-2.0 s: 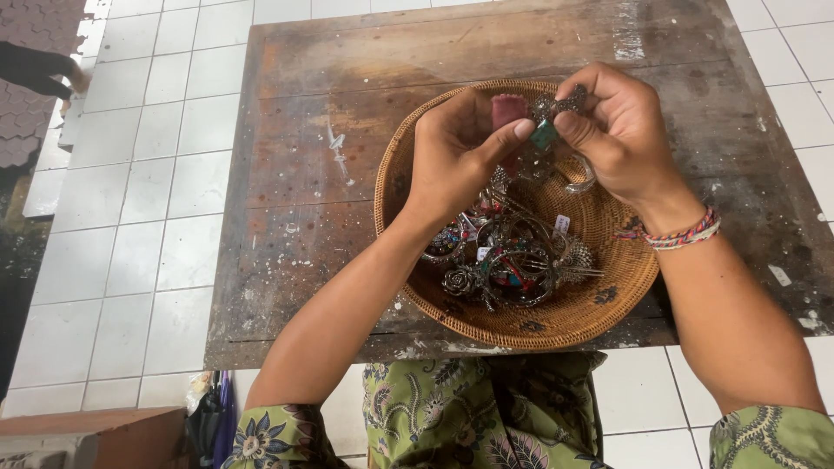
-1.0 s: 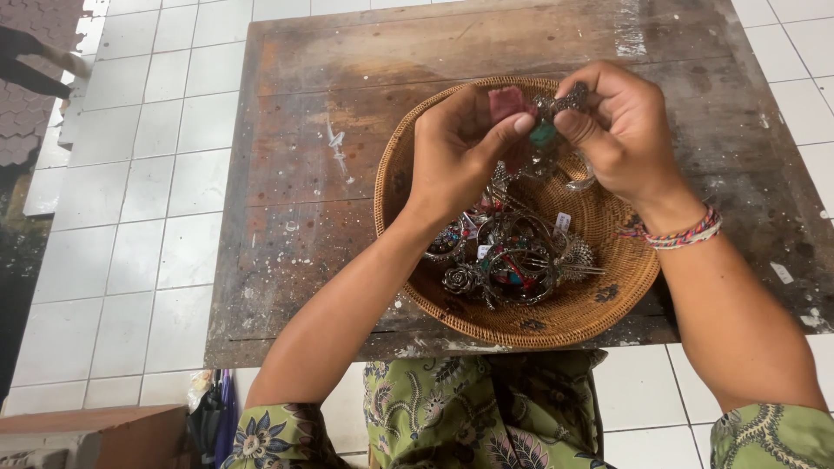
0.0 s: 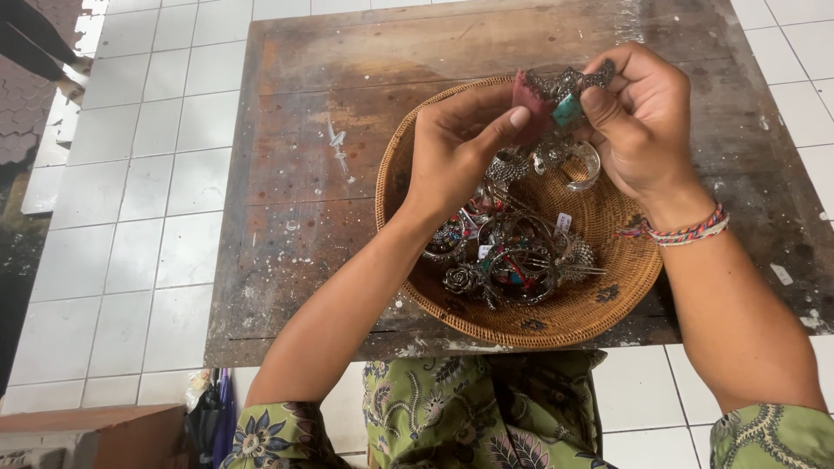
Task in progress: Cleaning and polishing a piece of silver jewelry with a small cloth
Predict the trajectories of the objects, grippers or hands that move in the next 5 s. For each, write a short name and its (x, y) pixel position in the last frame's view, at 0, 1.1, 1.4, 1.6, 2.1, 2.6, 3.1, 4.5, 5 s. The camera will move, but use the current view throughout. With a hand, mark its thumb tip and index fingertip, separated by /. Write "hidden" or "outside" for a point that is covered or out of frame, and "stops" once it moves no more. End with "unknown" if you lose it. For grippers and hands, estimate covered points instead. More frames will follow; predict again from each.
ornate silver jewelry with turquoise stone: (563, 95) (550, 114) (557, 109) (561, 97) (558, 93) (557, 112) (560, 109) (576, 77) (557, 109)
small maroon polishing cloth: (528, 103) (513, 131) (517, 122) (516, 124) (506, 93) (519, 114) (522, 115) (503, 96) (523, 113)
left hand: (527, 117)/(531, 97) (533, 124)/(515, 124) (532, 132)/(526, 110) (509, 112)/(520, 97) (477, 97)/(508, 46) (532, 123)/(526, 118) (537, 132)/(511, 132) (495, 94)/(520, 92) (530, 124)/(533, 130)
right hand: (583, 93)/(588, 80) (559, 117)/(563, 104) (571, 104)/(576, 94) (589, 86)/(596, 71) (586, 82)/(596, 71) (562, 111)/(567, 95) (566, 107)/(567, 105) (604, 73)/(615, 56) (567, 136)/(569, 85)

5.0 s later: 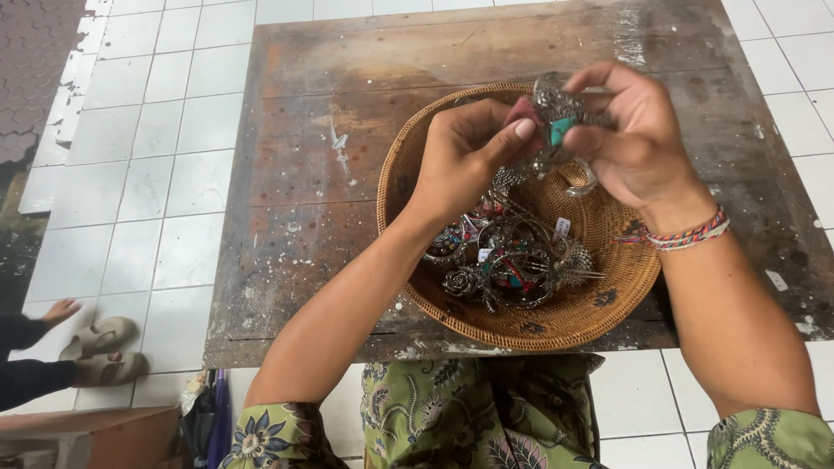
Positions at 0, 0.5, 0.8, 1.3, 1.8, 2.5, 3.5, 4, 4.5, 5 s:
left hand: (531, 129)/(534, 135) (513, 115)/(524, 109) (540, 138)/(528, 139) (540, 130)/(498, 156) (543, 133)/(521, 153) (534, 134)/(534, 132) (536, 129)/(516, 147) (534, 128)/(501, 154) (534, 131)/(524, 144) (535, 128)/(516, 149)
right hand: (568, 142)/(569, 92) (565, 126)/(579, 79) (549, 146)/(556, 100) (540, 155)/(548, 110) (536, 157)/(548, 113) (541, 144)/(553, 102) stops

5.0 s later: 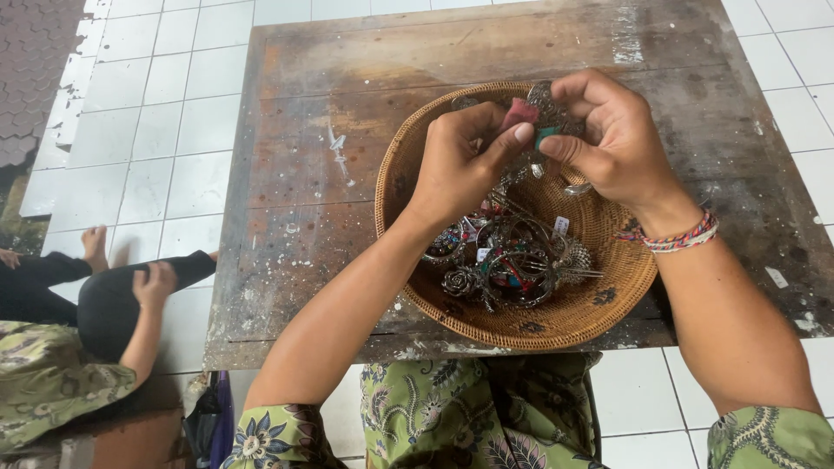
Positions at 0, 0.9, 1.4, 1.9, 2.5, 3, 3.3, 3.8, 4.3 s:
left hand: (531, 128)/(513, 148) (531, 136)/(536, 121) (529, 131)/(528, 116) (531, 132)/(529, 132) (523, 133)/(525, 132) (529, 130)/(528, 128) (531, 131)/(516, 147) (529, 133)/(517, 144) (527, 132)/(527, 131)

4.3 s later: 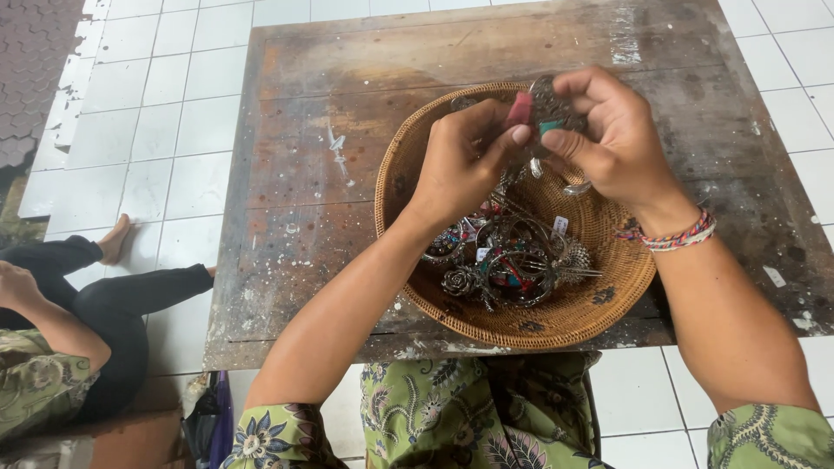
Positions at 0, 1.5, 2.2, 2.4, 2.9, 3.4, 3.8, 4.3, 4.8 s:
ornate silver jewelry with turquoise stone: (550, 109) (551, 109) (536, 134) (537, 135) (544, 135) (562, 125) (568, 116) (559, 106) (563, 108)
small maroon polishing cloth: (519, 112) (493, 100) (504, 100) (502, 100) (515, 103) (539, 101) (525, 120) (521, 117) (529, 125)
left hand: (528, 132)/(527, 132) (494, 101)/(493, 105) (498, 107)/(505, 102) (485, 101)/(494, 103) (506, 110)/(509, 115) (525, 127)/(535, 111) (531, 131)/(521, 98) (517, 120)/(519, 110) (529, 134)/(530, 118)
right hand: (543, 135)/(553, 96) (553, 125)/(563, 84) (529, 160)/(535, 117) (530, 162)/(534, 123) (534, 158)/(540, 118) (536, 143)/(559, 97) (542, 146)/(573, 89) (545, 137)/(558, 88) (536, 141)/(555, 84)

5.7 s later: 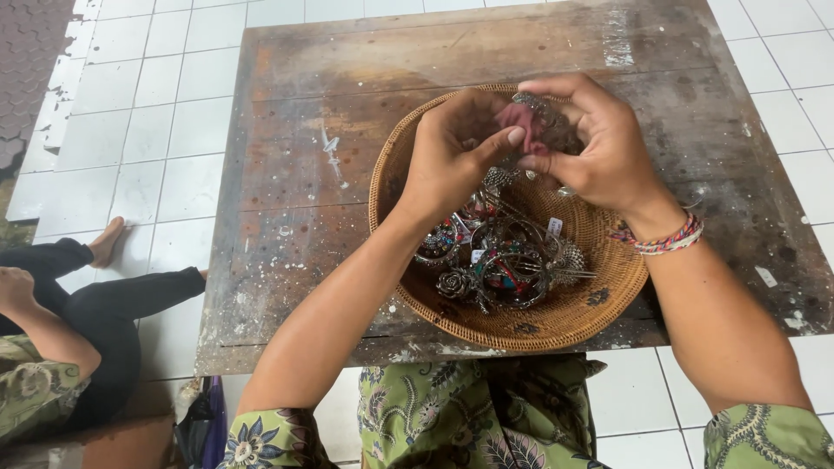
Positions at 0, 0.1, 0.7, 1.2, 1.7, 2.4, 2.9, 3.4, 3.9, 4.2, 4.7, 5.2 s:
ornate silver jewelry with turquoise stone: (547, 124) (545, 126) (534, 150) (543, 134) (547, 119) (526, 158) (543, 133) (535, 147) (551, 127) (547, 133) (540, 144) (532, 126)
small maroon polishing cloth: (520, 126) (512, 127) (513, 133) (515, 131) (515, 132) (489, 153) (500, 146) (496, 117) (509, 105) (526, 108) (516, 119) (486, 90)
left hand: (524, 134)/(517, 119) (526, 135)/(512, 121) (533, 137)/(502, 140) (536, 129)/(526, 126) (507, 117)/(514, 114) (515, 110)/(509, 117) (493, 103)/(497, 116) (486, 99)/(486, 112) (486, 100)/(500, 98) (523, 128)/(527, 121) (521, 133)/(507, 143) (479, 97)/(494, 95)
right hand: (514, 162)/(525, 91) (515, 160)/(526, 90) (521, 169)/(505, 118) (514, 170)/(514, 97) (524, 153)/(531, 85) (518, 191)/(513, 130) (526, 161)/(538, 107) (520, 183)/(528, 129) (525, 155)/(544, 100) (520, 158)/(546, 98) (511, 174)/(535, 115) (521, 158)/(540, 95)

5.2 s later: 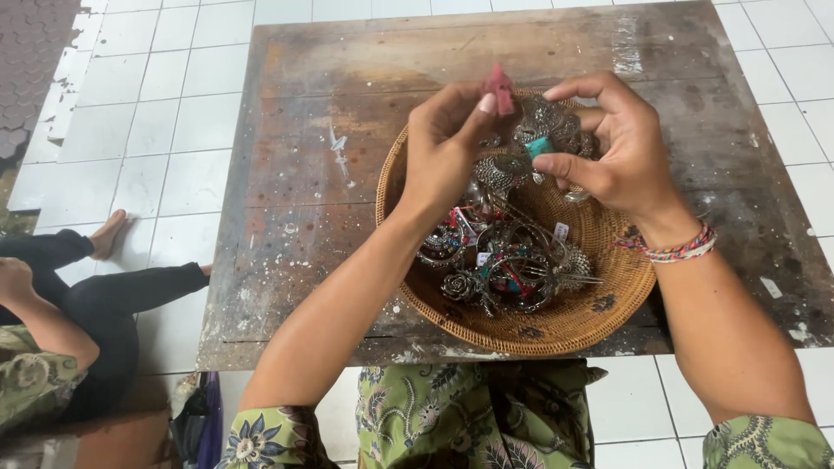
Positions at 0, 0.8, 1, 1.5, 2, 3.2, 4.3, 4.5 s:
ornate silver jewelry with turquoise stone: (545, 132) (576, 136) (569, 135) (572, 131) (577, 118) (583, 111) (570, 106) (570, 102)
small maroon polishing cloth: (499, 94) (529, 127) (524, 132) (521, 138) (521, 114) (510, 122) (564, 88) (578, 92)
left hand: (492, 101)/(507, 99) (518, 119)/(525, 132) (521, 119)/(525, 140) (527, 120)/(527, 145) (494, 100)/(500, 113) (488, 95)/(486, 108) (552, 164)/(571, 118) (550, 168)/(591, 132)
right hand: (533, 163)/(553, 101) (573, 162)/(574, 133) (556, 164)/(554, 131) (568, 163)/(553, 123) (575, 147)/(592, 145) (582, 135)/(580, 106) (573, 139)/(549, 101) (587, 116)/(569, 114)

